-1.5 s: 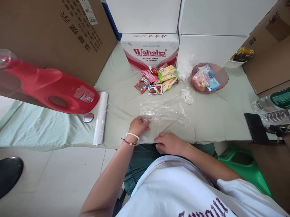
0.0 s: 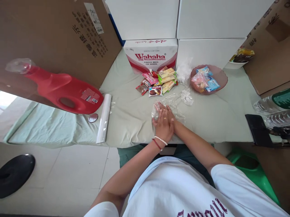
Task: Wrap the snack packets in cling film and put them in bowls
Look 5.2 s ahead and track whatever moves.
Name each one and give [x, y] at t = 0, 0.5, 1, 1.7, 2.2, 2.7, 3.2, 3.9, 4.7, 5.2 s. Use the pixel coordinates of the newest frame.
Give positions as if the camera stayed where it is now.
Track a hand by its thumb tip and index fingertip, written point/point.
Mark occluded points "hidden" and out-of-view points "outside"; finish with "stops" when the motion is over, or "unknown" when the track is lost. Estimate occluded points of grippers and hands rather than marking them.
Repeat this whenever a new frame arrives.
clear cling film sheet: [168, 115] [163, 118] [165, 117] [161, 118] [159, 115] [157, 115] [161, 114] [160, 120] stops
white and blue chocolate snack packet: [155, 91] [155, 91] [155, 91] [155, 91] [155, 91] [155, 91] [155, 91] [155, 91] [159, 90] [163, 119]
left hand: [172, 120]/[169, 111] [137, 125]/[134, 120] [163, 118]/[161, 110] [147, 119]/[150, 109] [152, 126]/[149, 112] [153, 128]/[149, 113] unknown

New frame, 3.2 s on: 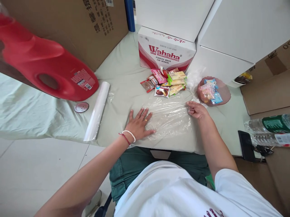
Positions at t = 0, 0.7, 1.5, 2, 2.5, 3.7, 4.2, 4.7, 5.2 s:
clear cling film sheet: [167, 118] [168, 124] [168, 124] [168, 124] [168, 124] [163, 116] [163, 118] [159, 119] [167, 124]
white and blue chocolate snack packet: [162, 91] [161, 91] [168, 91] [166, 123] [164, 124] [162, 122] [162, 122] [158, 120] [162, 122]
right hand: [186, 103]/[190, 103] [170, 95]/[168, 91] [170, 91]/[169, 93] [168, 126]/[164, 114] [168, 130]/[163, 117] [170, 106]/[170, 100] [164, 106]/[166, 106] [162, 126]/[154, 123] [162, 131]/[156, 126]

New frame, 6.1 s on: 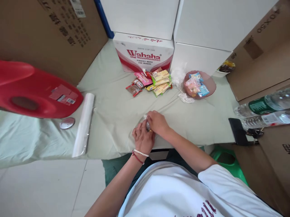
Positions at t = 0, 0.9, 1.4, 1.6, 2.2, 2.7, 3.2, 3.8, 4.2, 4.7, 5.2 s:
clear cling film sheet: [148, 123] [209, 83] [203, 85] [200, 86] [205, 84] stops
white and blue chocolate snack packet: [148, 124] [209, 83] [203, 85] [200, 86] [205, 84] stops
clear cling film sheet: [186, 98] [186, 98] [186, 98] [186, 98] [187, 98] [170, 126] [170, 127] [161, 126] [166, 129] [155, 127] [155, 130]
left hand: [153, 131]/[154, 125] [133, 132]/[134, 129] [132, 133]/[135, 129] [132, 133]/[134, 130] [131, 134]/[133, 131] [171, 129]/[164, 126] [161, 131]/[156, 131] [147, 122]/[144, 124] [144, 119]/[142, 122] [147, 118]/[145, 121] [130, 131]/[127, 123]
right hand: [148, 117]/[148, 118] [217, 76]/[214, 78] [210, 76]/[206, 80] [199, 85]/[198, 81] [186, 103]/[186, 102] [179, 129]/[172, 126] [176, 118]/[176, 120] [172, 123]/[172, 122] [188, 140]/[185, 135] [165, 128]/[160, 127] [174, 134]/[169, 139]

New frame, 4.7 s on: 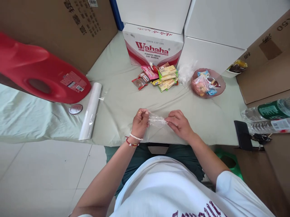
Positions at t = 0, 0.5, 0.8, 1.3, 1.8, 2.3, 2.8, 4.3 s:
clear cling film sheet: [157, 121] [157, 124] [167, 124] [171, 127] [165, 125] [165, 130] [168, 128] [161, 118]
left hand: [150, 111]/[148, 114] [133, 122]/[130, 115] [164, 119]/[164, 116] [163, 115]/[163, 116] [158, 112]/[158, 118] [156, 112]/[156, 117] [160, 120]/[157, 117] [151, 110]/[142, 105]
right hand: [167, 122]/[162, 121] [175, 130]/[170, 135] [173, 134]/[169, 138] [176, 123]/[178, 112] [172, 110]/[172, 112] [173, 113]/[172, 115] [180, 109]/[178, 112] [176, 106]/[176, 109]

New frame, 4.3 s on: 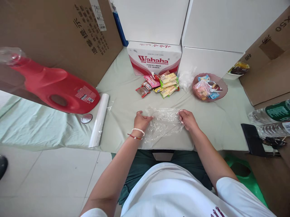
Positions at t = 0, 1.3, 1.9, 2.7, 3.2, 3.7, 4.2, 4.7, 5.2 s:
clear cling film sheet: [164, 124] [165, 125] [165, 123] [165, 114] [174, 111] [168, 113] [162, 114] [165, 121] [168, 118]
left hand: [155, 116]/[145, 112] [145, 111]/[145, 118] [141, 110]/[140, 115] [143, 100]/[143, 102] [166, 115]/[157, 106] [148, 112]/[147, 107] [150, 111]/[152, 109] [149, 108]/[149, 105] [157, 115]/[156, 111]
right hand: [178, 111]/[179, 114] [184, 109]/[185, 112] [184, 108]/[185, 112] [183, 108]/[184, 112] [184, 108]/[186, 113] [184, 108]/[184, 110] [164, 113]/[166, 111] [155, 140]/[149, 139] [152, 141]/[146, 139]

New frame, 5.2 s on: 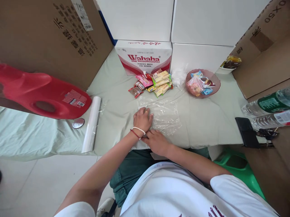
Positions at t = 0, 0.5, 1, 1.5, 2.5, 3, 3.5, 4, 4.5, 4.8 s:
clear cling film sheet: [161, 118] [158, 120] [155, 121] [156, 120] [155, 118] [155, 124] stops
green and yellow snack packet: [161, 78] [161, 78] [161, 78] [161, 78] [161, 78] [159, 78] [158, 107] [163, 110] [152, 123] [152, 122]
left hand: [151, 115]/[150, 111] [149, 118]/[145, 109] [149, 118]/[145, 109] [149, 118]/[145, 109] [149, 118]/[144, 109] [150, 118]/[144, 109] [152, 120]/[147, 112] [145, 121]/[142, 113] [142, 120]/[142, 113] [142, 120]/[141, 112]
right hand: [147, 142]/[142, 140] [181, 122]/[183, 122] [170, 130]/[175, 134] [176, 135]/[174, 132] [172, 126]/[169, 124] [164, 87]/[158, 74] [162, 108]/[155, 102] [164, 113]/[160, 107] [152, 127]/[148, 119] [153, 126]/[148, 118]

